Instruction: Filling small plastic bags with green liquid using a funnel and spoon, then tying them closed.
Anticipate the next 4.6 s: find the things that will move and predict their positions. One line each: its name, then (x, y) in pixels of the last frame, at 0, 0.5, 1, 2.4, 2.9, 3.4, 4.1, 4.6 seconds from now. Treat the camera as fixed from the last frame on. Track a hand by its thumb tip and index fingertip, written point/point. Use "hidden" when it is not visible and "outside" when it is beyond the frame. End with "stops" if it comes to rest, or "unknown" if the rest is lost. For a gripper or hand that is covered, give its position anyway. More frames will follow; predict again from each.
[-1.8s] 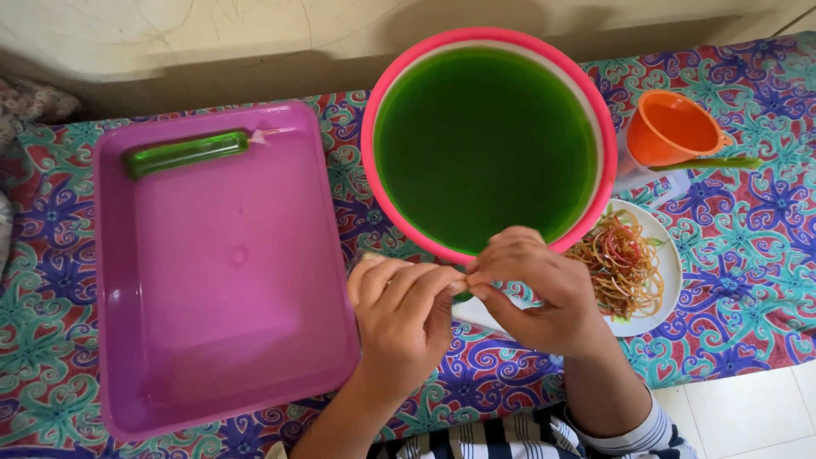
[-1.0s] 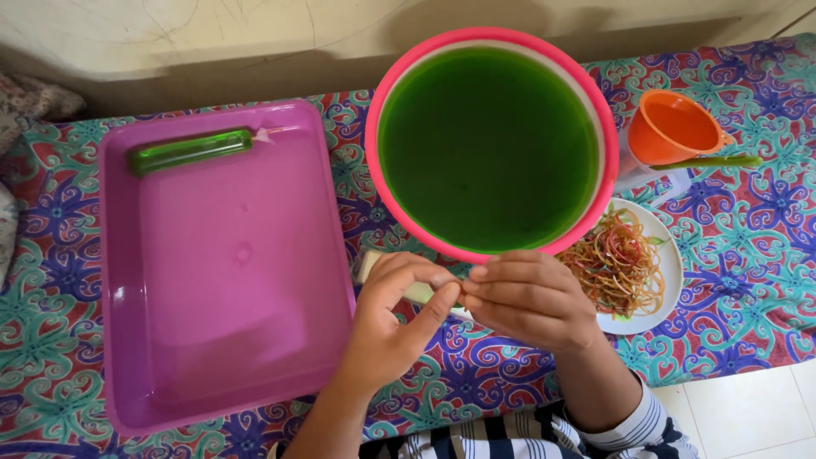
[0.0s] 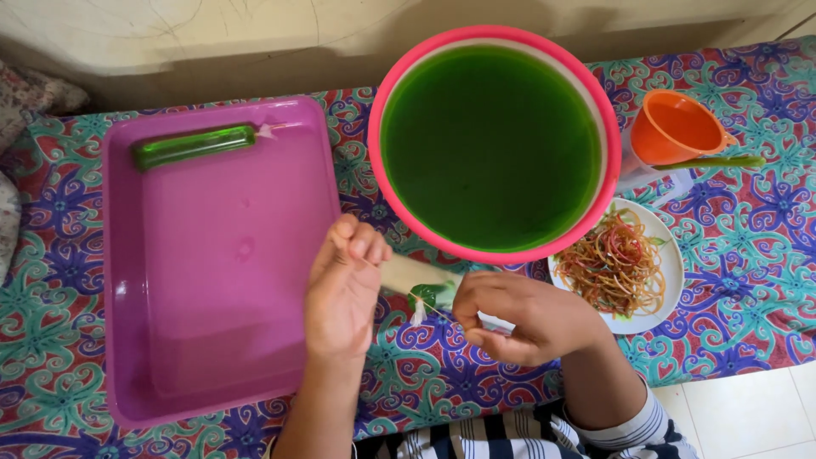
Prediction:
green filled plastic bag: (431, 297) (431, 295) (454, 276) (448, 282) (466, 270) (474, 280) (468, 276) (464, 274)
thin rubber band: (421, 301) (401, 290) (462, 268) hidden hidden hidden hidden (468, 271)
left hand: (337, 235)/(349, 235) (289, 226)/(298, 223) (423, 257)/(434, 257) (456, 273)/(460, 280) (471, 293)/(482, 298) (484, 300)/(494, 304) (495, 303)/(504, 314) (432, 273)/(439, 276)
right hand: (464, 336)/(468, 334) (479, 336)/(478, 336) (473, 280)/(482, 275) (470, 302)/(483, 260) (481, 277)/(469, 274) (496, 294)/(487, 295) (515, 320)/(493, 315) (500, 263)/(500, 264)

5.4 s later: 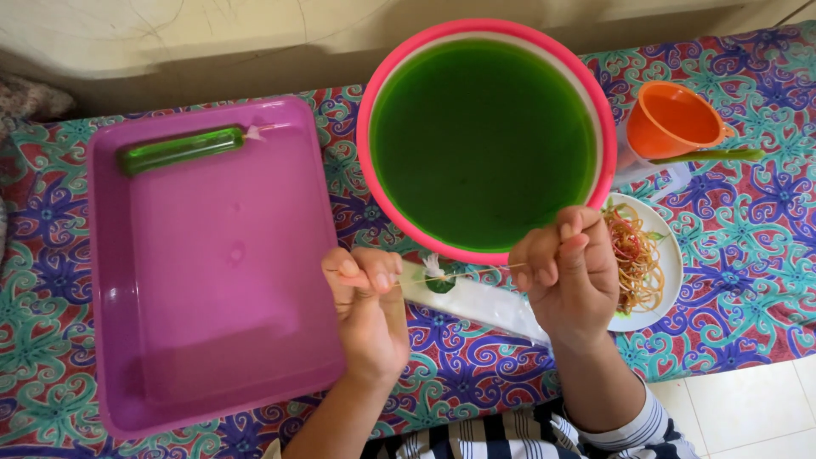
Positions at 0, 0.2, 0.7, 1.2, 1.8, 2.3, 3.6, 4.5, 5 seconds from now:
green filled plastic bag: (439, 279) (439, 277) (448, 280) (441, 282) (290, 253) (198, 183) (188, 160) (178, 170) (178, 170)
thin rubber band: (449, 274) (449, 273) (452, 280) (376, 268) (285, 253) hidden hidden hidden hidden
left hand: (367, 272)/(356, 278) (362, 270)/(346, 277) (414, 280)/(420, 276) (451, 299)/(465, 266) (322, 265)/(302, 241) (220, 195)/(209, 157) (214, 193)/(170, 161) (440, 312)/(430, 264) (441, 311)/(430, 264)
right hand: (576, 236)/(564, 238) (584, 234)/(574, 236) (522, 278)/(519, 276) (503, 295)/(500, 286) (530, 310)/(519, 305) (505, 301)/(495, 295) (541, 284)/(536, 277) (449, 289)/(458, 300) (442, 292)/(468, 297)

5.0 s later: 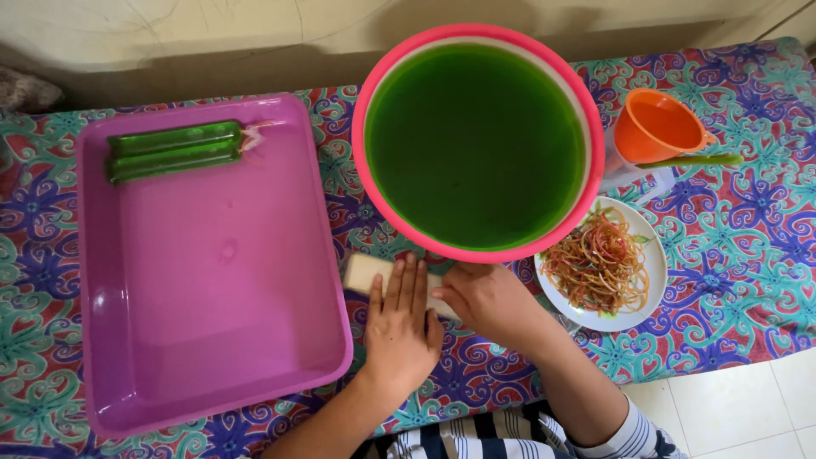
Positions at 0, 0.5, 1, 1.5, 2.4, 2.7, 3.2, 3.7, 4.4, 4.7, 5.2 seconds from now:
clear narrow plastic bag: hidden (465, 302) (450, 268) (454, 332) (422, 251) (441, 233) (457, 226) (450, 232) (456, 251) (462, 256) (478, 303)
orange funnel: (659, 128) (659, 128) (659, 128) (659, 128) (659, 128) (659, 128) (685, 110) (656, 97) (617, 123) (614, 129) (584, 164)
left hand: (433, 311)/(423, 264) (434, 312)/(422, 264) (446, 353)/(453, 271) (462, 335)/(492, 292) (460, 267)/(480, 229) (479, 242)/(476, 258) (490, 241)/(487, 239) (476, 236)/(479, 224) (489, 258)/(489, 245) (480, 271)/(483, 256) (513, 335)/(514, 324)
right hand: (435, 292)/(460, 298) (450, 318)/(459, 311) (496, 321)/(507, 324) (476, 356)/(491, 325) (604, 255)/(592, 209) (671, 178)/(684, 129) (731, 118)/(718, 104) (744, 147)/(767, 136) (708, 146)/(728, 141) (711, 143)/(726, 130) (687, 143)/(685, 130)

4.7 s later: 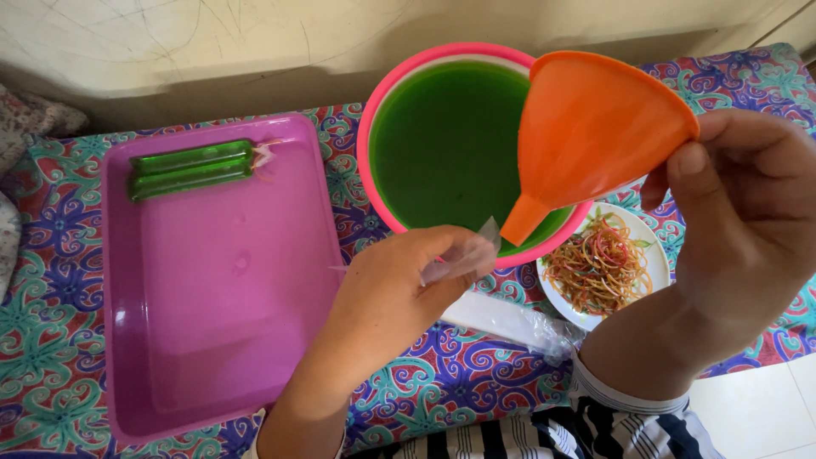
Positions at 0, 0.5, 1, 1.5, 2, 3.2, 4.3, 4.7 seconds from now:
clear narrow plastic bag: (459, 259) (474, 302) (470, 278) (462, 275) hidden (457, 275) (445, 331) (424, 340)
orange funnel: (594, 136) (568, 169) (561, 170) (515, 202) (491, 221) (493, 203) (461, 236) (449, 256)
green plastic spoon: (673, 166) (673, 166) (673, 166) (673, 166) (673, 166) (673, 166) (666, 143) (721, 107)
left hand: (476, 272)/(479, 259) (506, 331)/(509, 322) (510, 306)/(525, 297) (520, 290)/(540, 279) (520, 296)/(547, 275) (505, 281)/(514, 256) (460, 301)/(470, 301) (445, 302)/(464, 287)
right hand: (688, 146)/(702, 134) (666, 148)/(664, 135) (671, 170)/(689, 158) (606, 220)/(605, 214) (577, 242)/(572, 242) (576, 233)/(565, 235) (672, 128)/(675, 138) (784, 118)/(768, 104)

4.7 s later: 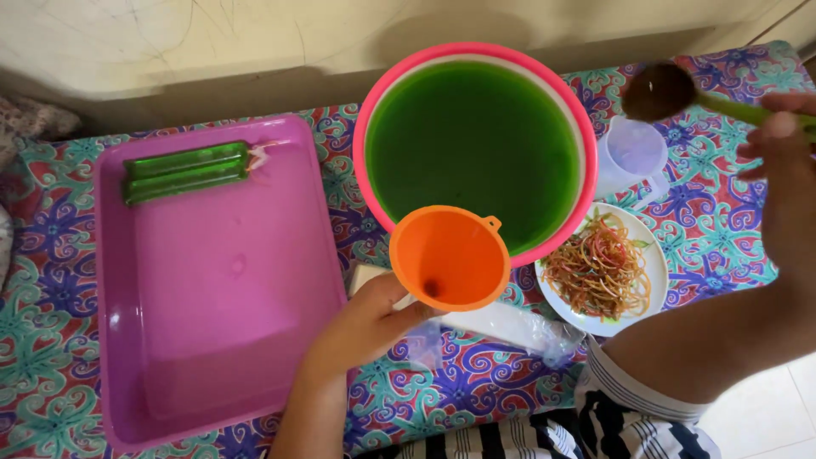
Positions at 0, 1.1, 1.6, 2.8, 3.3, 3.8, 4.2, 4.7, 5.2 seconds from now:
clear narrow plastic bag: (423, 342) (419, 351) (418, 353) (414, 317) (419, 316) (418, 319) (419, 321) (418, 324) (417, 306)
orange funnel: (449, 258) (455, 256) (455, 255) (438, 240) (438, 237) (440, 240) (442, 241) (430, 256) (402, 233)
green plastic spoon: (720, 106) (562, 151) (583, 179) (571, 190) (566, 164) (582, 154) (610, 147) (523, 252) (486, 248)
left hand: (444, 303)/(464, 288) (448, 296)/(454, 301) (450, 298)/(452, 304) (436, 284)/(445, 266) (437, 282)/(447, 271) (438, 283)/(450, 270) (439, 285)/(450, 278) (434, 289)/(445, 262) (415, 276)/(416, 247)
right hand: (783, 117)/(767, 102) (600, 130)/(589, 134) (661, 143)/(642, 152) (648, 183)/(631, 170) (590, 176)/(580, 164) (630, 132)/(620, 129) (699, 114)/(674, 119) (581, 266)/(566, 236) (562, 296)/(531, 272)

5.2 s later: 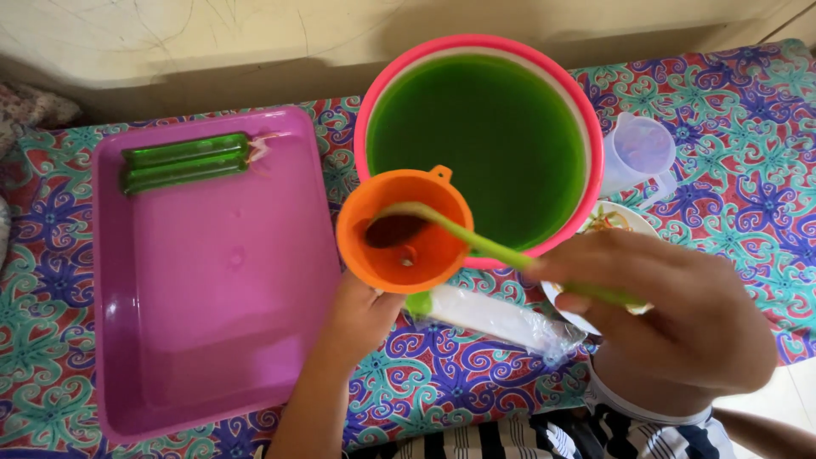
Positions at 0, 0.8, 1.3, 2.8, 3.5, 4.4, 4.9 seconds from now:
orange funnel: (404, 231) (427, 230) (431, 233) (421, 225) (437, 237) (416, 229) (432, 233)
green plastic spoon: (491, 249) (576, 152) (613, 151) (567, 152) (581, 186) (567, 197) (563, 155)
left hand: (417, 274)/(418, 245) (433, 277)/(445, 257) (436, 282)/(448, 265) (427, 276)/(431, 277) (439, 284)/(437, 287) (426, 271)/(436, 255) (433, 276)/(440, 275)
right hand: (568, 299)/(537, 274) (606, 151)/(597, 141) (723, 126)/(689, 124) (589, 162)/(577, 149) (667, 161)/(636, 154) (650, 200)/(625, 177) (588, 155)/(581, 145)

